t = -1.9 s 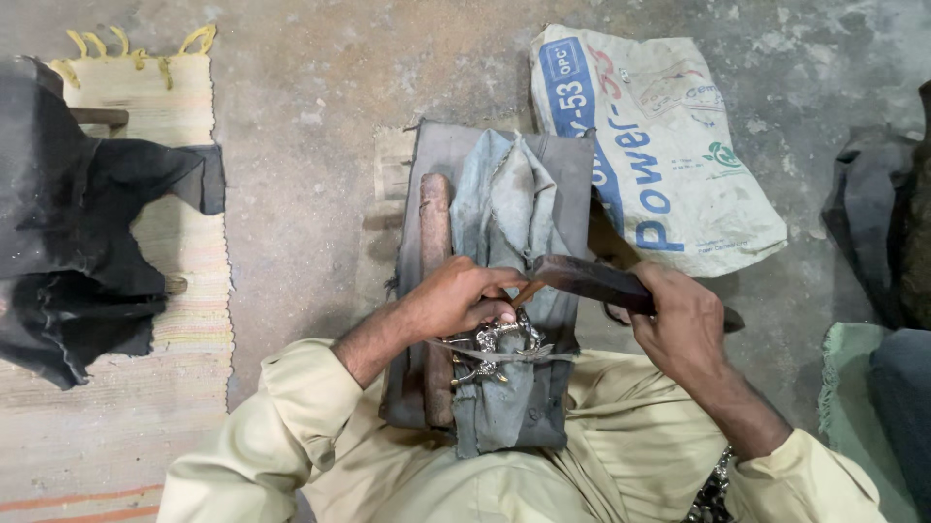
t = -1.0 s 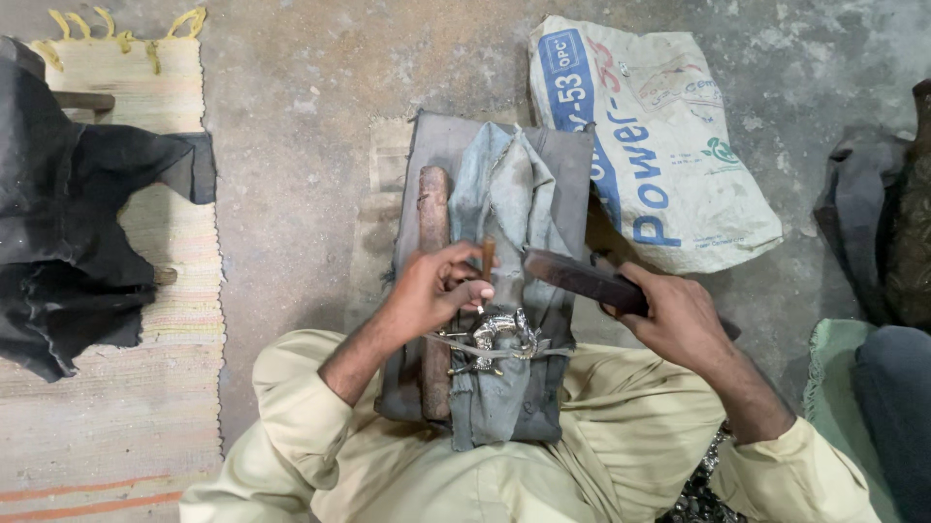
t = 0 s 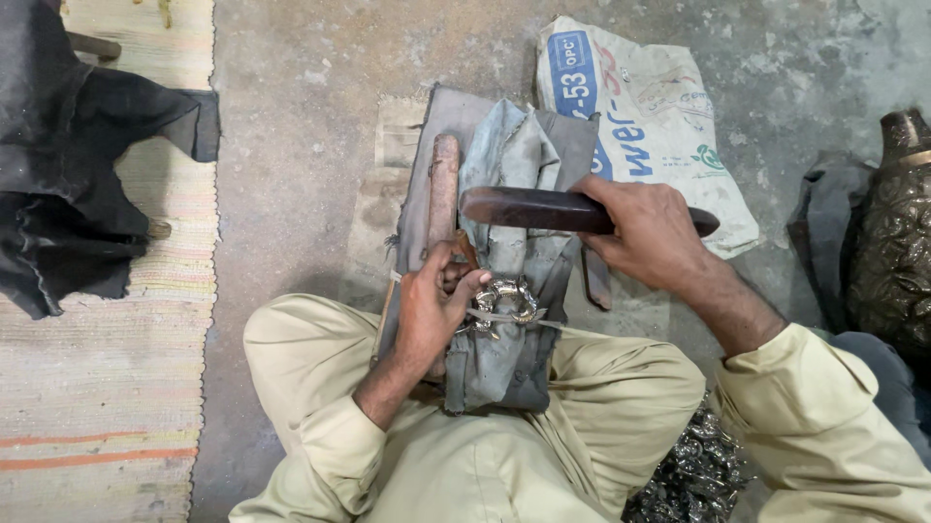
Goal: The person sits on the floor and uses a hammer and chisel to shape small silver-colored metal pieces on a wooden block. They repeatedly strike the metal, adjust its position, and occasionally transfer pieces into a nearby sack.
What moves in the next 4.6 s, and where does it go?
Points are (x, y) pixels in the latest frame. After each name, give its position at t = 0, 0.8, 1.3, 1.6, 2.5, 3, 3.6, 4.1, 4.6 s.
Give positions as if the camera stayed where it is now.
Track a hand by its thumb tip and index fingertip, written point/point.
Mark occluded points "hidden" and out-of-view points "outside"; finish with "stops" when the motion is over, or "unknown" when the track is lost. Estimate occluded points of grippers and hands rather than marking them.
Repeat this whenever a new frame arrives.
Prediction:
dark wooden mallet bar: (585, 212) (568, 171) (599, 202) (588, 195) (572, 200) (607, 214) (592, 230) (596, 226) (590, 223)
small brown chisel: (470, 257) (462, 253) (466, 261) (459, 263) (453, 285) (440, 287) (455, 288) stops
left hand: (486, 274)/(466, 254) (478, 266)/(459, 252) (475, 278)/(460, 260) (473, 280)/(457, 257) (467, 301)/(444, 281) (459, 297)/(440, 285) (474, 304)/(456, 284) stops
right hand: (575, 231)/(580, 199) (584, 200)/(562, 174) (586, 216)/(570, 186) (584, 214)/(562, 184) (565, 217)/(541, 182) (587, 241)/(567, 209) (578, 254)/(576, 220) (574, 244)/(577, 217) (581, 236)/(575, 216)

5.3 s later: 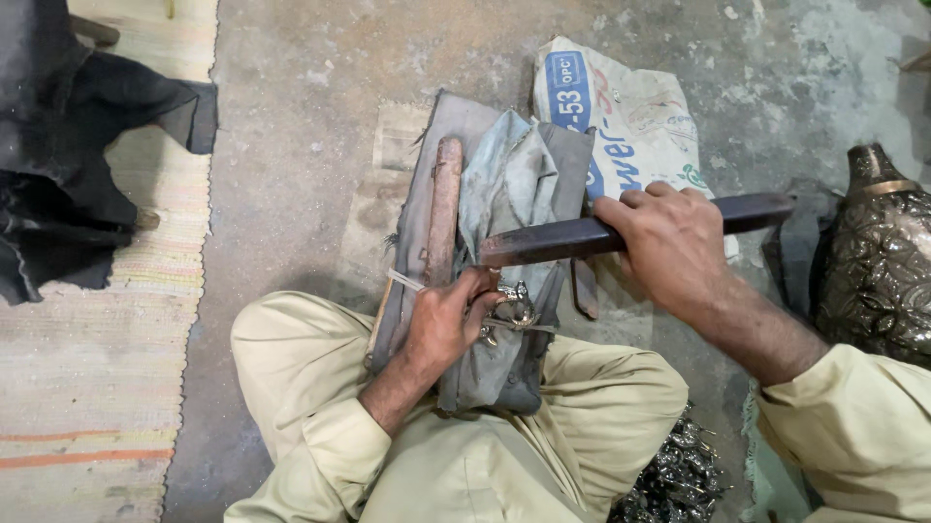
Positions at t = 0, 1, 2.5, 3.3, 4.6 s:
dark wooden mallet bar: (634, 231) (621, 288) (614, 279) hidden (541, 441)
small brown chisel: (490, 280) (516, 280) (442, 257) (440, 324) (429, 322)
silver animal figurine: (508, 304) (508, 304) (508, 304) (486, 298) (462, 288)
thin grey strap: (502, 324) (502, 324) (502, 324) (479, 317) (468, 330)
left hand: (492, 294)/(487, 276) (515, 297)/(510, 269) (449, 275)/(446, 256) (443, 319)/(442, 304) (438, 341)/(424, 302)
right hand: (618, 242)/(607, 210) (605, 297)/(622, 278) (606, 320)/(611, 293) (475, 340)/(504, 301) (482, 331)/(490, 291)

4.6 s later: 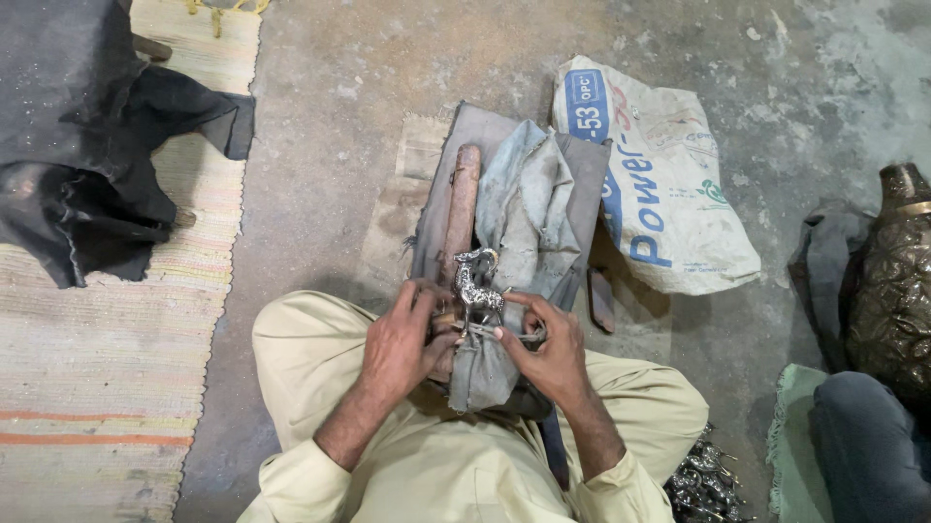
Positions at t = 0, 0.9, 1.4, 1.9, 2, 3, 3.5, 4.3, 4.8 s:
dark wooden mallet bar: (553, 445) (553, 445) (553, 445) (553, 445) (553, 445) (633, 352) (584, 225) (559, 221) (542, 227)
small brown chisel: (445, 321) (436, 302) (439, 299) (413, 278) (410, 275) (436, 257) (465, 264) (462, 273) (457, 275)
left hand: (453, 340)/(441, 300) (463, 310)/(444, 286) (466, 315)/(447, 287) (419, 292)/(426, 270) (417, 289)/(425, 268) (445, 273)/(445, 249) (467, 282)/(461, 255) (467, 287)/(458, 263) (462, 288)/(454, 266)
right hand: (497, 333)/(507, 293) (510, 341)/(521, 326) (507, 339)/(523, 343) (516, 331)/(527, 309) (528, 324)/(536, 303) (626, 346)/(614, 333) (570, 268)/(574, 234) (571, 236)/(547, 201) (546, 250)/(547, 215)

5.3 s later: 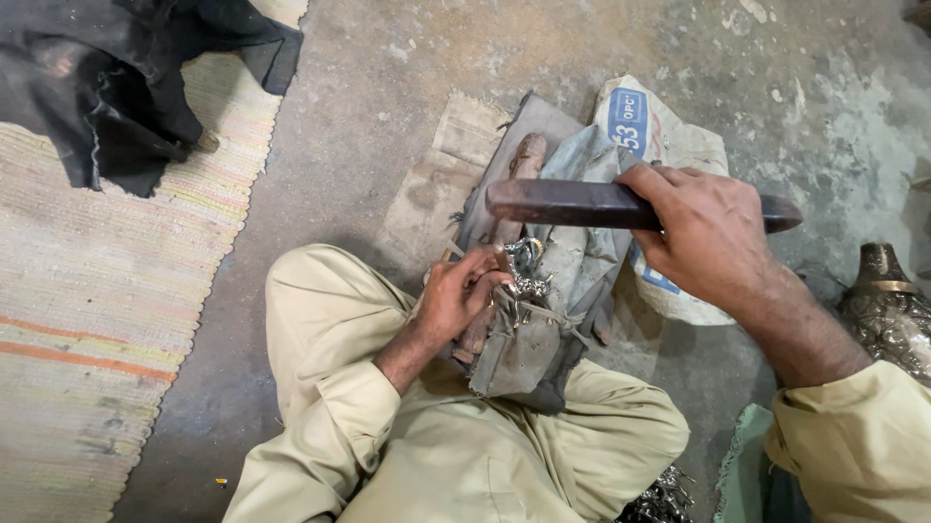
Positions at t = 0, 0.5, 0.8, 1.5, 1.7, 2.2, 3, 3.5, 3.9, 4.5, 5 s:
dark wooden mallet bar: (640, 206) (631, 215) (658, 223) (636, 222) (641, 215) (642, 220) (642, 235) (651, 250) (678, 252) (660, 259) (662, 257)
left hand: (500, 273)/(496, 253) (496, 274)/(499, 255) (501, 274)/(500, 251) (501, 275)/(499, 265) (503, 273)/(496, 258) (505, 275)/(500, 257) (502, 277)/(496, 254) (501, 285)/(505, 277) (504, 282)/(502, 268) (501, 285)/(505, 270) (516, 290)/(503, 286)
right hand: (637, 224)/(629, 186) (630, 229)/(618, 201) (636, 233)/(625, 200) (631, 233)/(617, 202) (637, 232)/(621, 204) (645, 242)/(626, 207) (628, 260)/(638, 228) (648, 265)/(632, 230) (652, 261)/(634, 228) (647, 268)/(636, 231) (653, 273)/(644, 240)

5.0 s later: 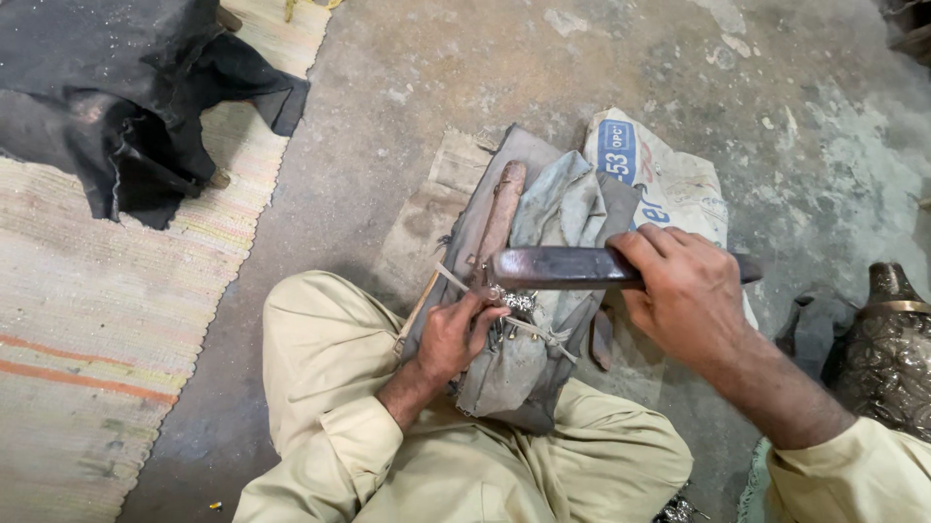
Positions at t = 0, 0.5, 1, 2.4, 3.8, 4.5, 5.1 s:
dark wooden mallet bar: (626, 269) (627, 277) (625, 234) (624, 228) (641, 291) (656, 294) (643, 280)
small brown chisel: (490, 295) (486, 261) (491, 269) (495, 280) (503, 306) (499, 304) (499, 295)
left hand: (499, 310)/(486, 306) (492, 277)/(488, 254) (492, 284)/(486, 258) (502, 295)/(490, 270) (510, 313)/(502, 304) (511, 310)/(497, 302) (509, 304)/(497, 285)
right hand: (623, 286)/(611, 254) (608, 301)/(616, 272) (613, 248)/(595, 215) (627, 256)/(615, 220) (637, 294)/(639, 269) (641, 300)/(630, 276) (641, 290)/(644, 260)

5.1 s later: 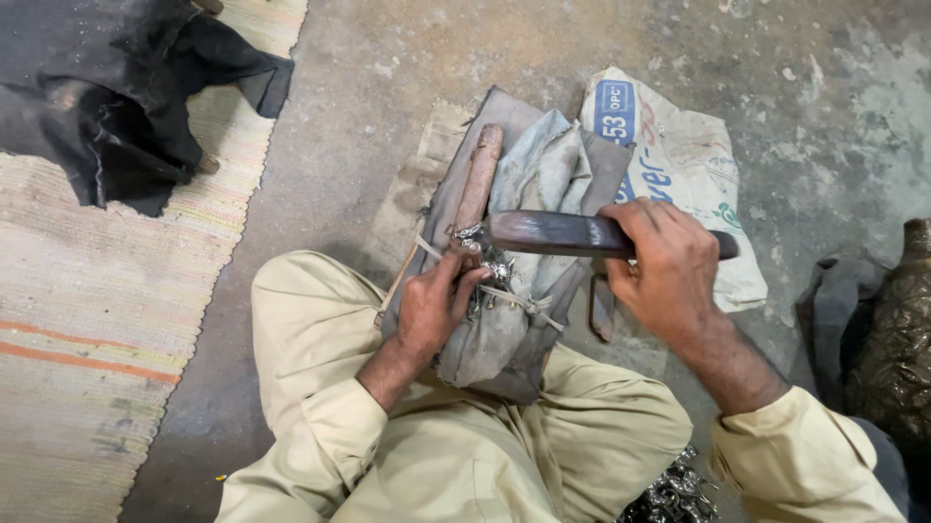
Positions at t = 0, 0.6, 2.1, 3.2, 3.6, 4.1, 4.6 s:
dark wooden mallet bar: (611, 237) (606, 244) (658, 247) (646, 246) (653, 254) (636, 221) (639, 242)
small brown chisel: (471, 263) (477, 271) (507, 262) (506, 259) (499, 257) (493, 255) (506, 260)
left hand: (482, 272)/(469, 253) (472, 281)/(475, 264) (516, 277)/(513, 256) (511, 273)/(501, 251) (508, 268)/(499, 249) (503, 269)/(492, 248) (496, 275)/(503, 255)
right hand: (610, 248)/(610, 215) (611, 262)/(598, 230) (645, 268)/(647, 234) (636, 251)/(643, 225) (638, 269)/(635, 235) (623, 246)/(629, 211) (633, 258)/(630, 224)

